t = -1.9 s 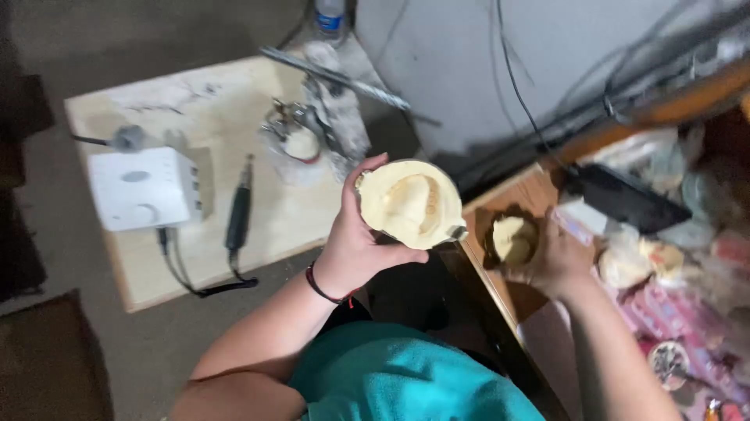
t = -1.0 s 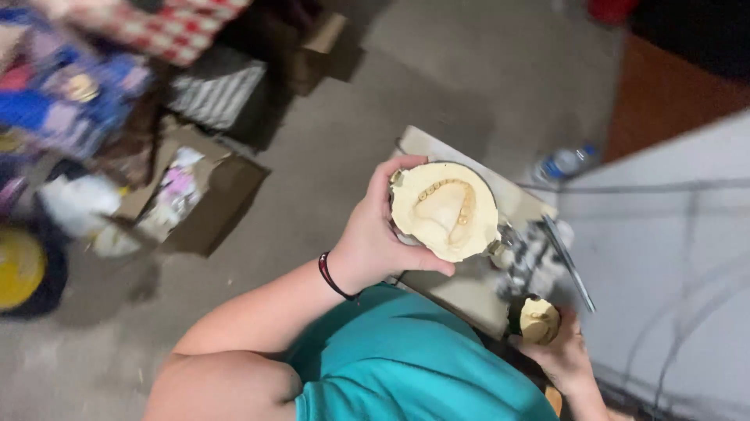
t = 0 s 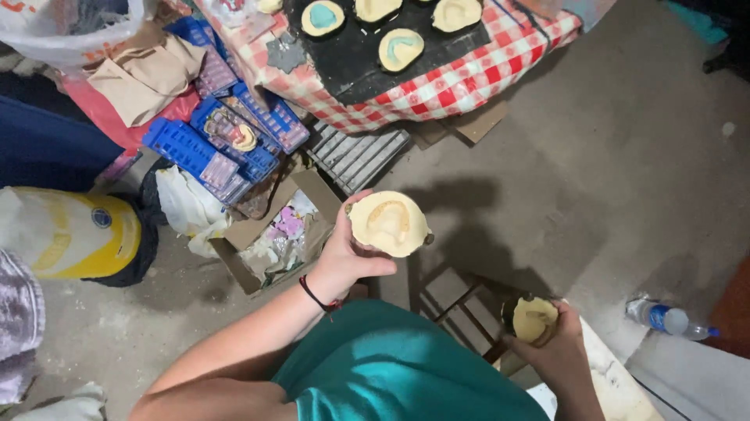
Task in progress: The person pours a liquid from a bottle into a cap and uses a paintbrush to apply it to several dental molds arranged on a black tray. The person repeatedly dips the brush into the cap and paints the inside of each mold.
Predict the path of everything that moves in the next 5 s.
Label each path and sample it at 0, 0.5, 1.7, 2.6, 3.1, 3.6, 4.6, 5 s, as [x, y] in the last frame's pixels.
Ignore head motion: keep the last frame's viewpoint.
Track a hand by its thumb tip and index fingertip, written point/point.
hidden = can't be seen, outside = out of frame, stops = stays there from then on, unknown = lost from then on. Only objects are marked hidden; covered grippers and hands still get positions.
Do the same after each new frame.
cream plaster dental mold in metal flask: [388, 223] [387, 168] [353, 73] [349, 50] stops
cream plaster dental mold in metal flask: [533, 319] [538, 210] outside outside stops
translucent white plastic bottle: hidden hidden outside outside outside [501, 56] [457, 50] outside
small white bottle cap: hidden hidden hidden outside outside outside outside [453, 21]
left hand: [392, 269]/[371, 196] [397, 189]/[370, 137] [345, 45]/[336, 52] [373, 24]/[332, 39] outside outside [475, 1]/outside [471, 35]/outside
right hand: [506, 339]/[543, 307] [518, 232]/[550, 207] outside outside [560, 0]/outside [524, 86]/[484, 17] [472, 83]/outside [485, 26]/outside

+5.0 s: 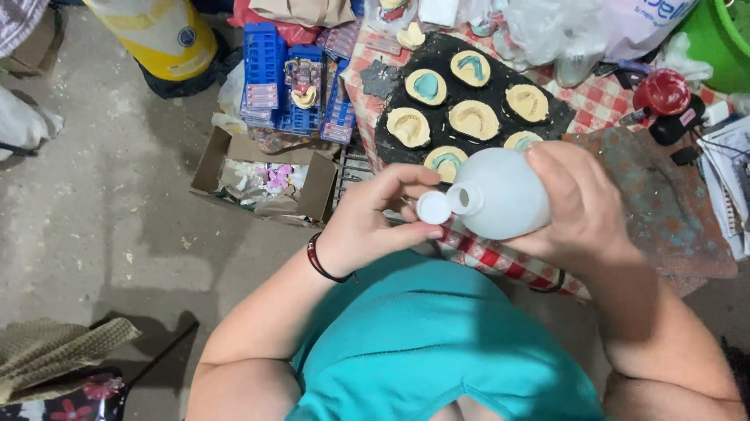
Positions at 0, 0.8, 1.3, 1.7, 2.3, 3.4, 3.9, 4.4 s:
translucent white plastic bottle: [504, 193] [583, 173] [594, 166] [597, 164] [556, 189] [608, 88] [593, 109] hidden
small white bottle cap: [434, 208] [455, 209] [459, 206] [462, 203] [484, 207] [477, 231] [489, 232] [512, 227]
blue-handled paintbrush: [552, 220] [552, 220] [552, 220] [552, 220] [552, 220] [552, 220] [545, 225] [613, 196]
left hand: [440, 232]/[436, 182] [460, 236]/[465, 192] [465, 233]/[468, 188] [469, 230]/[472, 188] [488, 234]/[494, 189] [486, 246]/[473, 221] [499, 247]/[488, 214] [519, 238]/[510, 210]
right hand: [482, 225]/[534, 161] [537, 214]/[572, 151] [542, 194]/[573, 151] [546, 196]/[579, 147] [535, 227]/[589, 152] [590, 88]/[660, 74] [538, 218]/[543, 217] [602, 194]/[582, 187]

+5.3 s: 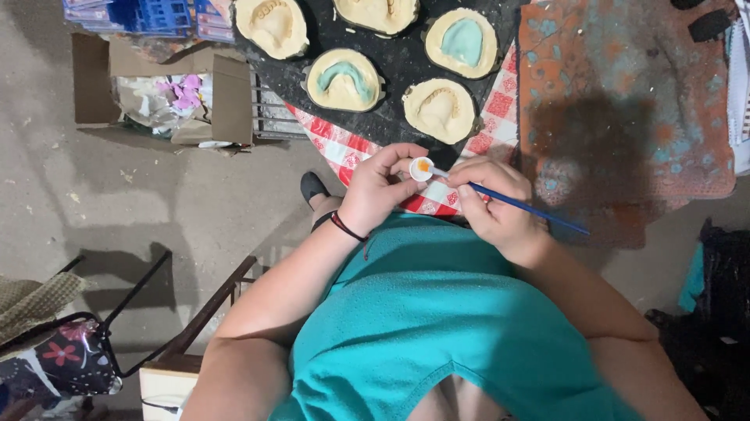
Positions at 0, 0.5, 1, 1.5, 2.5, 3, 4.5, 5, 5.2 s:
small white bottle cap: [422, 168] [407, 176] [410, 186] [412, 188] [420, 195] [421, 194] [423, 174] [417, 177] [415, 181]
blue-handled paintbrush: [504, 198] [461, 83] [472, 46] [471, 44] [529, 65] [503, 107] [474, 219] [456, 134] [475, 136]
left hand: [426, 185]/[424, 154] [409, 189]/[411, 162] [407, 199]/[412, 174] [411, 202]/[415, 176] [419, 207]/[424, 183] [420, 206]/[425, 182] [426, 192]/[428, 162] [421, 194]/[422, 164] [417, 198]/[418, 168]
right hand: [459, 180]/[450, 180] [446, 97]/[440, 98] [445, 74]/[441, 76] [449, 67]/[443, 66] [498, 77]/[492, 74] [489, 99]/[477, 98] [451, 197]/[439, 199] [440, 120]/[435, 122] [458, 121]/[454, 128]

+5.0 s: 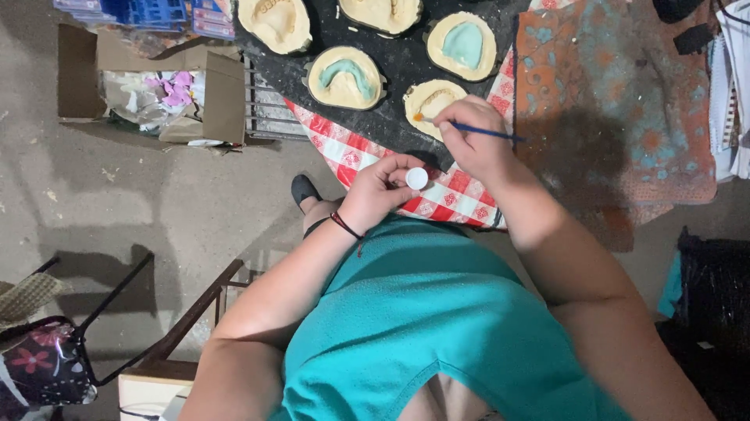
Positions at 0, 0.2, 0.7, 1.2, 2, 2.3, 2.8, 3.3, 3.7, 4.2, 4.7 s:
blue-handled paintbrush: [469, 127] [488, 131] [479, 124] [488, 75] [527, 85] [591, 60] [503, 118] [490, 126] [488, 129] [487, 132] [535, 116]
right hand: [442, 121]/[436, 123] [458, 123]/[454, 130] [449, 116]/[440, 119] [457, 82]/[447, 87] [494, 80]/[486, 72] [579, 71]/[660, 10] [482, 115]/[473, 103] [472, 116]/[461, 112] [469, 119]/[459, 115] [464, 124]/[455, 119] [526, 128]/[524, 104]

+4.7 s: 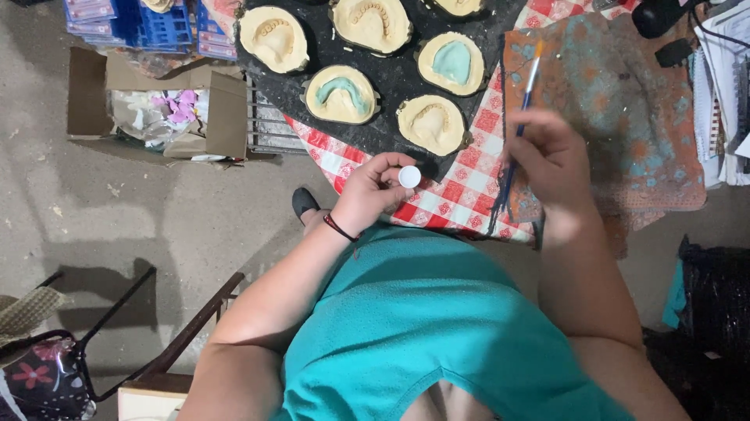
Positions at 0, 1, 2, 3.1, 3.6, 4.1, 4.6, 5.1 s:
blue-handled paintbrush: [520, 126] [493, 154] [473, 99] [458, 111] [471, 119] [477, 117] [525, 99] [537, 141]
right hand: [513, 138]/[510, 115] [480, 148]/[471, 148] [458, 97]/[455, 106] [443, 112]/[437, 118] [451, 112]/[443, 122] [459, 108]/[449, 113] [506, 97]/[503, 91] [500, 136]/[504, 142]

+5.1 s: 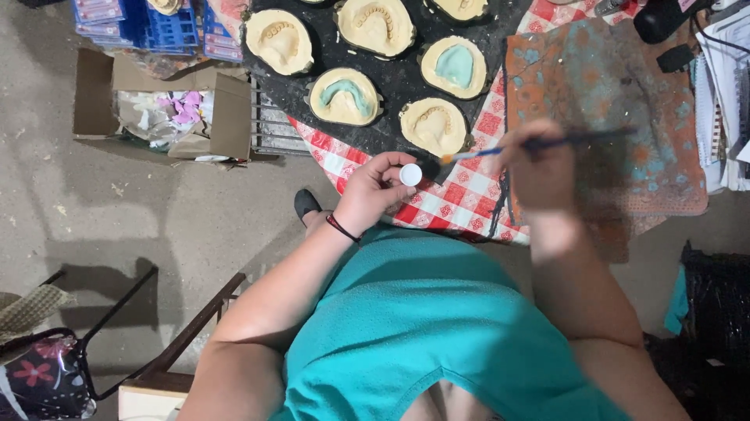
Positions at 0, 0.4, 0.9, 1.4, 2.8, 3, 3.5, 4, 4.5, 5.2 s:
small white bottle cap: [410, 174] [415, 176] [412, 178] [413, 182] [417, 187] [418, 187] [418, 175] [422, 167] [414, 170] [413, 182]
blue-handled paintbrush: [537, 144] [488, 195] [492, 129] [468, 143] [456, 131] [499, 102] [522, 111] [491, 184] [507, 117] [464, 124]
left hand: [415, 192]/[411, 162] [421, 192]/[418, 162] [418, 194]/[414, 165] [416, 199]/[417, 169] [419, 203]/[421, 173] [419, 203]/[422, 174] [420, 192]/[421, 161] [424, 186]/[424, 153] [416, 186]/[414, 155] [414, 198]/[415, 167]
right hand: [500, 138]/[504, 145] [458, 184]/[447, 180] [469, 122]/[468, 119] [445, 126]/[441, 123] [434, 123]/[431, 122] [474, 97]/[468, 97] [493, 105]/[485, 110] [453, 180]/[451, 173] [478, 112]/[476, 108] [451, 121]/[452, 118]

